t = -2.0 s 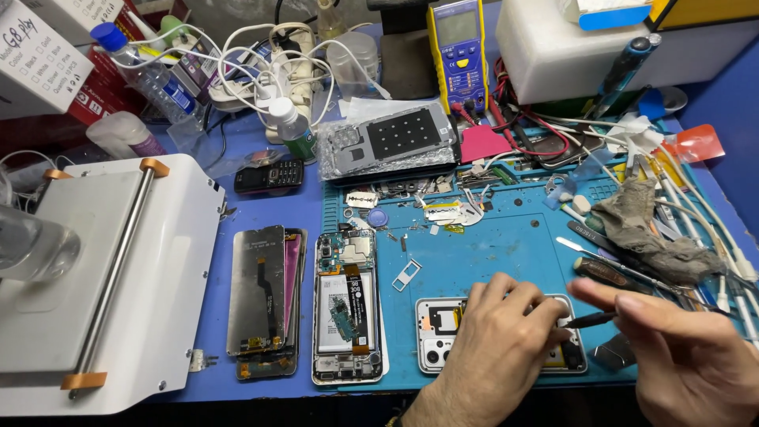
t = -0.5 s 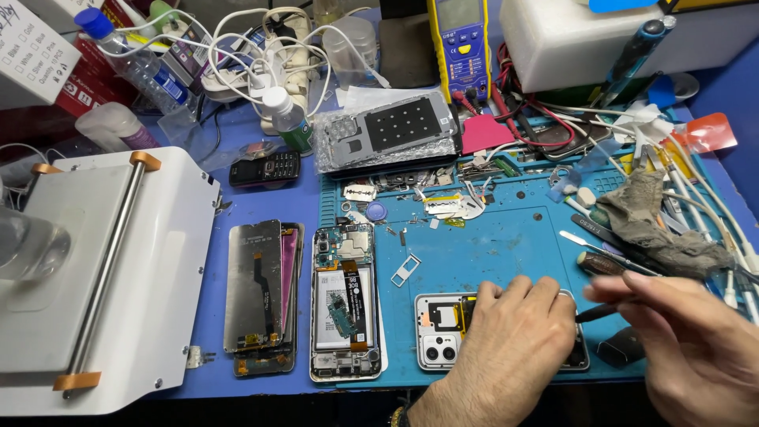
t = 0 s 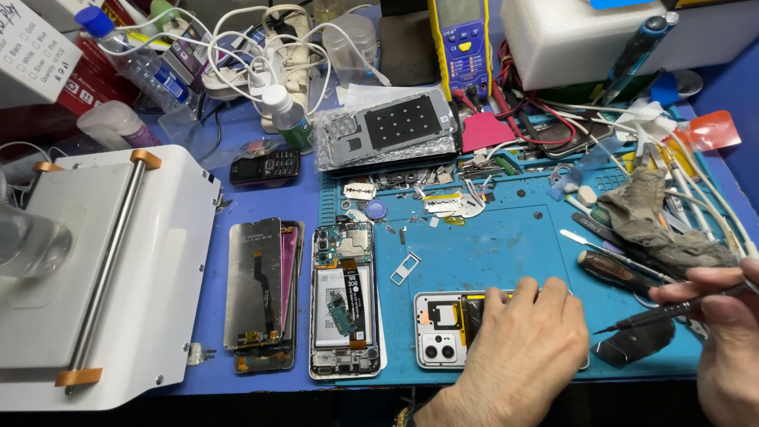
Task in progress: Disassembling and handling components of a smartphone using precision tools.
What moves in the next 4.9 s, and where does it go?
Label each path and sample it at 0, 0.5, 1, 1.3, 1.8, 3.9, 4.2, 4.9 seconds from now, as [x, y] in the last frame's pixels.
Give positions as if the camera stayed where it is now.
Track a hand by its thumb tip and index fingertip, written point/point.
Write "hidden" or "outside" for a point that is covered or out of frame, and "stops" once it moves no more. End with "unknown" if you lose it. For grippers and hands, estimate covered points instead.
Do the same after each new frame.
slim dark precision screwdriver: [674, 310] [668, 318] [665, 313] [664, 312] [659, 314] hidden [658, 311] [664, 210]
left hand: [562, 333]/[559, 323] [558, 318]/[556, 312] [565, 325]/[556, 324] [572, 331]/[563, 327] [564, 323]/[558, 324] unknown
right hand: [730, 299]/[747, 253] [714, 308]/[733, 267] [707, 304]/[722, 268] [703, 300]/[719, 265] [699, 301]/[719, 263] [643, 359]/[630, 348] [626, 285]/[626, 277] [662, 227]/[616, 160]

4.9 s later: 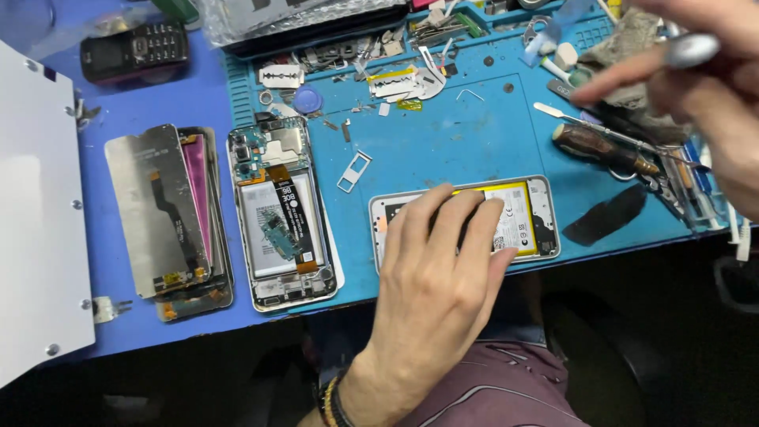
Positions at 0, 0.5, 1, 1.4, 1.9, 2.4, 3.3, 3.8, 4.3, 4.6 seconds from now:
slim dark precision screwdriver: [676, 57] [671, 128] [631, 139] [593, 144] [574, 157] [569, 155] [568, 155] [576, 163] [581, 151] [626, 139]
left hand: [505, 252]/[495, 201] [557, 246]/[520, 177] [557, 243]/[521, 174] [557, 213]/[546, 145] [562, 180]/[566, 158] [559, 188]/[579, 153] [538, 189]/[544, 145] [528, 179]/[525, 175] stops
right hand: [665, 83]/outside [647, 127]/[688, 77] [611, 145]/[700, 83] [600, 179]/[669, 117] [571, 171]/[608, 154] [587, 149]/[612, 135] [593, 152]/[618, 117] [586, 157]/[624, 122] [602, 157]/[608, 101] [650, 132]/[715, 63]

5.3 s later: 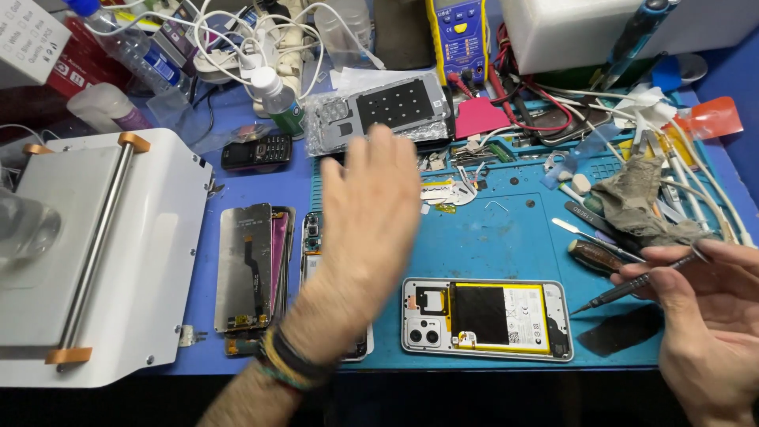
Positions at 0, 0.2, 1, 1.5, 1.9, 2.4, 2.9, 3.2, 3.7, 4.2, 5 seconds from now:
white smartphone with exposed yellow-edged battery: [486, 319] [486, 319] [486, 319] [486, 319] [478, 307] [481, 309] [483, 303] [483, 323] [480, 302] [480, 306] [476, 307]
slim dark precision screwdriver: [636, 283] [633, 282] [640, 281] [660, 281] [656, 284] [638, 289] [609, 291] [607, 321] [597, 295] [596, 300] [581, 296]
left hand: [385, 187]/[400, 164] [343, 132]/[348, 110] [358, 100]/[359, 94] [368, 113]/[380, 111] [518, 320]/[510, 268] [555, 342]/[522, 266] [552, 333]/[530, 257] [593, 342]/[597, 290] [607, 314]/[577, 293] [544, 304]/[549, 298] [540, 306]/[533, 307]
right hand: [662, 271]/[704, 235] [659, 269]/[702, 236] [673, 264]/[713, 234] [700, 263]/[745, 226] [683, 278]/[733, 243] [661, 287]/[701, 253] [604, 304]/[660, 280] [618, 332]/[642, 324] [609, 304]/[631, 287] [617, 299]/[662, 293] [605, 296]/[600, 276]

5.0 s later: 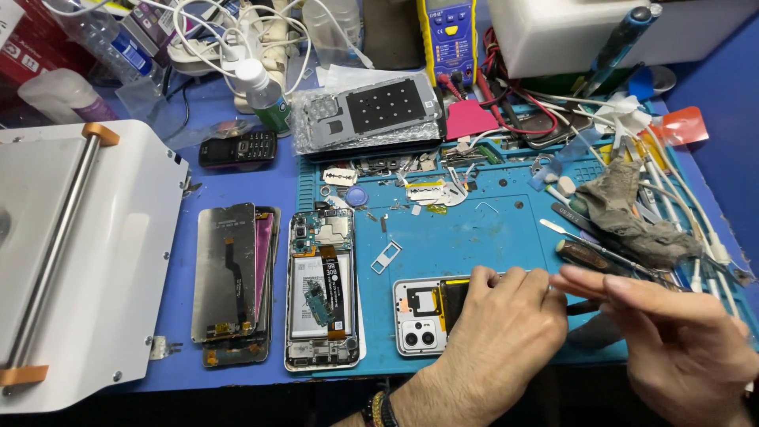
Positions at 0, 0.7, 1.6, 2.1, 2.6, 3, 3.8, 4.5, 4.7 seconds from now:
slim dark precision screwdriver: [587, 307] [592, 302] [598, 300] [639, 287] stops
left hand: [546, 316]/[540, 317] [547, 318]/[541, 315] [553, 318]/[546, 316] [565, 319]/[552, 312] [429, 207]/[438, 185] [350, 102]/[348, 108] [358, 107]/[352, 113] [363, 107]/[357, 111] [366, 108]/[355, 111]
right hand: [610, 307]/[607, 287] [618, 304]/[616, 279] [622, 293]/[649, 262] [670, 274]/[700, 240] [664, 267]/[694, 234] [665, 270]/[698, 238] stops

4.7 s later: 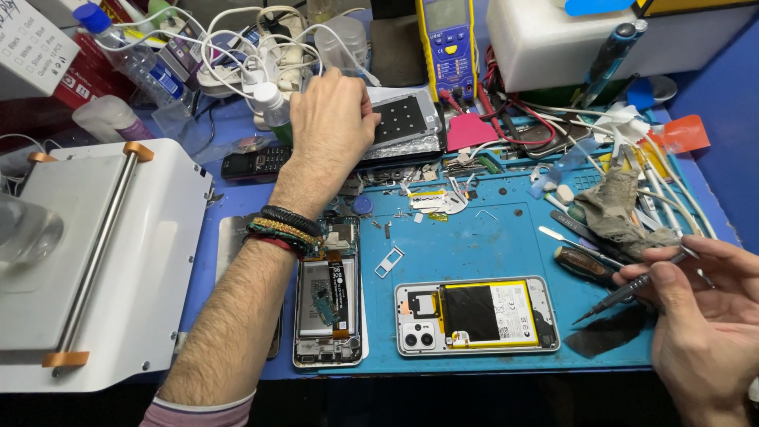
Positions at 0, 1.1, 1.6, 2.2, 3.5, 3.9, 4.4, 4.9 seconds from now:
white smartphone with exposed yellow-edged battery: [477, 317] [477, 317] [476, 296] [476, 299] [470, 301] [461, 301] stops
slim dark precision screwdriver: [631, 288] [638, 287] [643, 295] [641, 295] [587, 306] [571, 306] [584, 297] [585, 303]
left hand: [369, 118]/[359, 121] [439, 199]/[428, 195] [529, 325]/[495, 266] [527, 319]/[496, 265] [586, 329]/[578, 284] [578, 319]/[561, 296] [534, 307]/[554, 284] [541, 306]/[539, 302]
right hand: [663, 269]/[697, 237] [668, 268]/[709, 240] [678, 285]/[709, 247] [666, 282]/[665, 277] [591, 315]/[637, 306] [595, 307]/[630, 296] [618, 298]/[631, 273] [613, 299]/[646, 286]

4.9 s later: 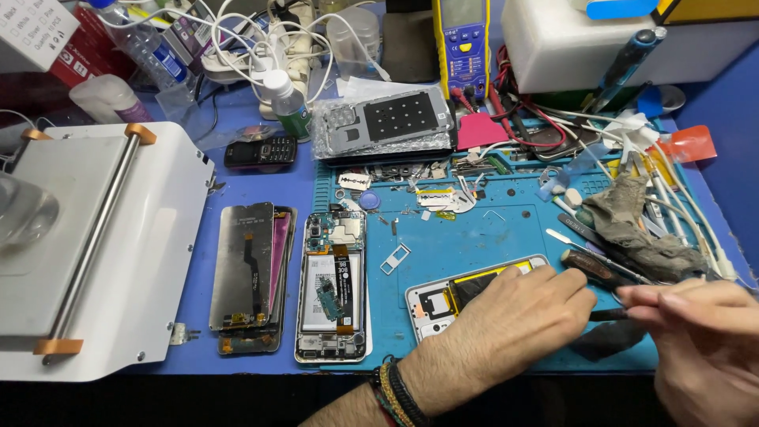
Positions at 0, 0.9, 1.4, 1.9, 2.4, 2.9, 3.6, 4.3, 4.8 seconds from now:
white smartphone with exposed yellow-edged battery: [484, 306] [484, 306] [482, 308] [484, 309] [483, 311] [493, 312] [493, 312] [493, 306] [517, 311]
slim dark precision screwdriver: [614, 314] [619, 314] [607, 300] [614, 305] [669, 294] [653, 296] [662, 297] [646, 311] [572, 327]
left hand: [571, 316]/[569, 312] [567, 317]/[566, 311] [564, 315]/[564, 311] [565, 316]/[567, 310] [572, 317]/[564, 316] [384, 130]/[385, 120] [382, 105]/[377, 90] [484, 348]/[458, 278] [484, 373]/[457, 285]
right hand: [642, 311]/[680, 299] [624, 319]/[682, 298] [638, 302]/[655, 275] [628, 304]/[662, 273] [703, 282]/[711, 268] [683, 285]/[738, 253] [688, 288]/[745, 254] [672, 295]/[674, 286] [586, 319]/[597, 307]

